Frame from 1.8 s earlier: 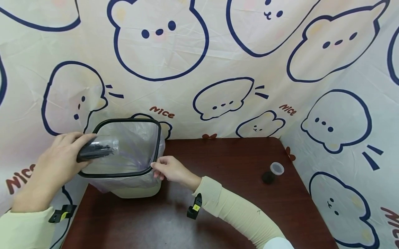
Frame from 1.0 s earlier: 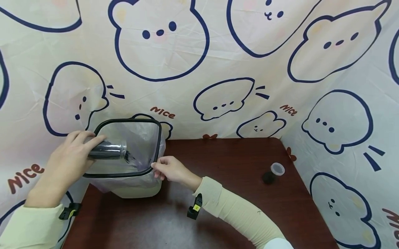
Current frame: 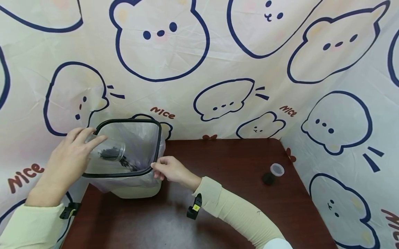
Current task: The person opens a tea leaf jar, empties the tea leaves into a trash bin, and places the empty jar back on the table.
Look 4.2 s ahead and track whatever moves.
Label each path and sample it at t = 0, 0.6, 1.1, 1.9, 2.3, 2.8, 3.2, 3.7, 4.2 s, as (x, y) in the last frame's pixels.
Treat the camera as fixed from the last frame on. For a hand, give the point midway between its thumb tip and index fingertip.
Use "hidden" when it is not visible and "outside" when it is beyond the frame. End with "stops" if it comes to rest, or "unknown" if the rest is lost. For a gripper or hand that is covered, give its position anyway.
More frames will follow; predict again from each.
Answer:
open clear plastic jar: (105, 149) (106, 147) (107, 145) (105, 143) (108, 142) (110, 141) (111, 139) (100, 144) (99, 167)
left hand: (93, 146) (95, 144) (94, 142) (93, 142) (93, 143) (95, 142) (97, 143) (96, 149) (104, 172)

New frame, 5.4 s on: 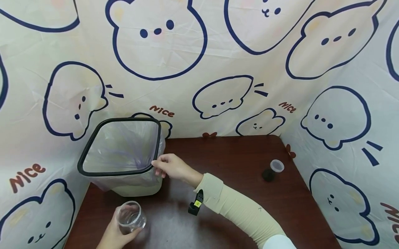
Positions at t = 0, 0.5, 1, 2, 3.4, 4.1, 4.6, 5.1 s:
right hand: (150, 167) (150, 167) (150, 167) (150, 167) (195, 145) (254, 139) (275, 147) (274, 159)

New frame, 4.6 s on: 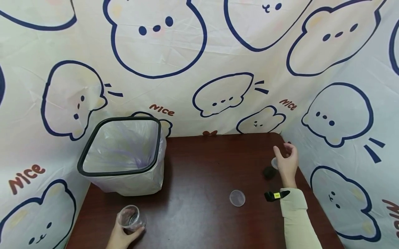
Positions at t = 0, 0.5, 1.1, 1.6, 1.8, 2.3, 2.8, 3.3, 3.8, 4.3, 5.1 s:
lidded clear jar of tea leaves: (272, 169) (273, 169) (273, 169) (272, 170) (271, 168) (262, 166) (252, 171) (242, 175) (222, 184) (217, 188) (216, 188)
left hand: (133, 218) (132, 219) (116, 222) (97, 212) (103, 208) (139, 197) (175, 192) (190, 188) (206, 184) (211, 185) (212, 192)
right hand: (276, 145) (276, 157) (272, 161) (270, 160) (270, 158) (262, 156) (252, 161) (240, 166) (220, 174) (212, 179) (213, 178)

